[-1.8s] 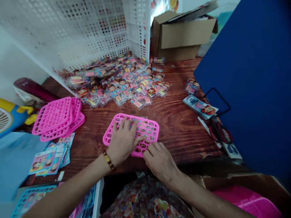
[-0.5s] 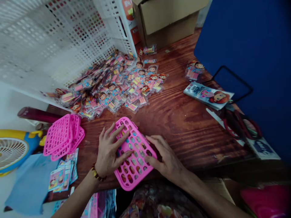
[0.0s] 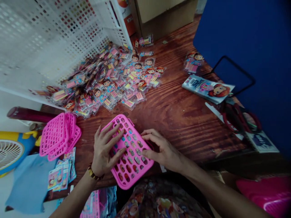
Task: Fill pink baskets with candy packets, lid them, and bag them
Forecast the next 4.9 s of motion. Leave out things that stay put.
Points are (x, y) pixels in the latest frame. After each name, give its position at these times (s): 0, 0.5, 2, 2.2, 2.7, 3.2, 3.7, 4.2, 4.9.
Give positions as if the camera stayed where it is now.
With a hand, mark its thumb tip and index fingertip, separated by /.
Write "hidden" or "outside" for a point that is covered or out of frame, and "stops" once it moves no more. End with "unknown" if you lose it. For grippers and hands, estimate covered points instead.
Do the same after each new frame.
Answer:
pink lidded basket of candy packets: (128, 152) (127, 152) (126, 154) (126, 153) (127, 143) (129, 143) (129, 140) (126, 135) (121, 134)
left hand: (124, 146)/(126, 131) (125, 146)/(125, 131) (123, 146)/(125, 133) (122, 145)/(124, 132) (130, 136)/(125, 125) (122, 166)/(119, 139) (123, 159)/(119, 139) (124, 155)/(119, 137) (95, 141)/(100, 144)
right hand: (141, 152)/(139, 142) (140, 141)/(141, 146) (137, 138)/(135, 137) (137, 138)/(135, 135) (136, 130)/(131, 125) (137, 175)/(128, 136) (137, 163)/(126, 147) (140, 156)/(125, 150) (139, 149)/(127, 145)

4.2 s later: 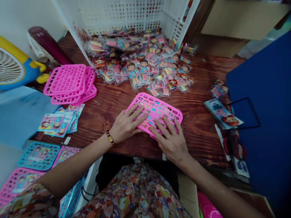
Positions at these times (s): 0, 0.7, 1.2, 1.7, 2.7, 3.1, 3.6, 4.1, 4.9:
pink lidded basket of candy packets: (155, 116) (154, 112) (154, 113) (153, 114) (152, 123) (150, 124) (142, 128) stops
left hand: (144, 131)/(149, 114) (130, 106)/(127, 111) (132, 111)/(128, 114) (129, 110)/(133, 101) (155, 119)/(150, 102) (151, 122)/(153, 103) (149, 120)/(151, 109) (146, 120)/(152, 108) (150, 126)/(156, 113)
right hand: (158, 138)/(150, 127) (159, 132)/(152, 124) (158, 134)/(151, 125) (157, 134)/(150, 125) (178, 116)/(171, 110) (168, 129)/(163, 122) (147, 148)/(152, 136) (159, 120)/(158, 119) (156, 123)/(155, 125)

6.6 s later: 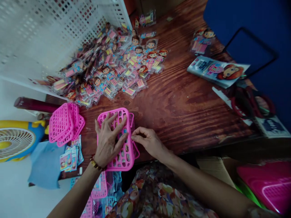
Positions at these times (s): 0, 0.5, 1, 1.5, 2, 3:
pink lidded basket of candy packets: (116, 140) (115, 139) (114, 137) (115, 138) (124, 122) (123, 121)
left hand: (126, 133)/(127, 119) (128, 133)/(128, 120) (129, 130)/(127, 117) (129, 129)/(127, 116) (121, 118)/(118, 106) (98, 126)/(105, 116)
right hand: (130, 136)/(131, 140) (127, 140)/(132, 140) (127, 141)/(133, 131) (131, 155)/(135, 150) (140, 112)/(141, 110) (138, 124)/(126, 108)

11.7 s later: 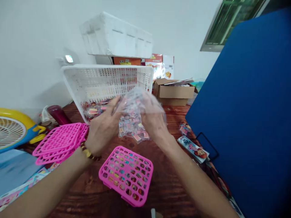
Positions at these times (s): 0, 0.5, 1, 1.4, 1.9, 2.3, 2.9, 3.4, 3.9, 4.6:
pink lidded basket of candy packets: (126, 174) (126, 174) (126, 174) (126, 174) (138, 183) (142, 182) (146, 185) (151, 183) stops
clear plastic bag: (139, 108) (120, 129) (116, 132) (103, 143) (126, 144) (124, 147) (133, 145) (141, 144) (142, 144) (144, 146)
left hand: (113, 119)/(126, 102) (102, 142)/(109, 128) (98, 146)/(102, 132) (95, 166)/(91, 152) (119, 158)/(119, 144) (113, 164)/(117, 150) (126, 168)/(128, 152) (136, 162)/(137, 151) (133, 158)/(137, 153) (130, 164)/(135, 160)
right hand: (141, 113)/(135, 105) (121, 147)/(112, 142) (131, 134)/(134, 130) (119, 145)/(121, 144) (141, 153)/(144, 155) (144, 157)/(146, 158) (153, 160)/(153, 161) (161, 159)/(161, 158) (160, 153)/(159, 156) (166, 164)/(164, 162)

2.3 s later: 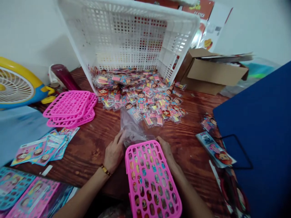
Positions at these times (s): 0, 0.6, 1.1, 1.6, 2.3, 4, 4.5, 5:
pink lidded basket of candy packets: (152, 179) (157, 185) (164, 185) (167, 187) (166, 187) (160, 195) (157, 195) (155, 194)
clear plastic bag: (134, 130) (144, 130) (154, 132) (155, 132) (157, 135) (156, 137) (155, 138) (153, 138)
left hand: (120, 145)/(125, 131) (134, 153)/(137, 138) (145, 150)/(148, 138) (143, 146)/(148, 141) (138, 152)/(145, 149) unknown
right hand: (155, 146)/(156, 147) (164, 152)/(164, 152) (175, 154)/(174, 152) (175, 148)/(173, 150) (180, 161)/(178, 159) (173, 168)/(174, 171) unknown

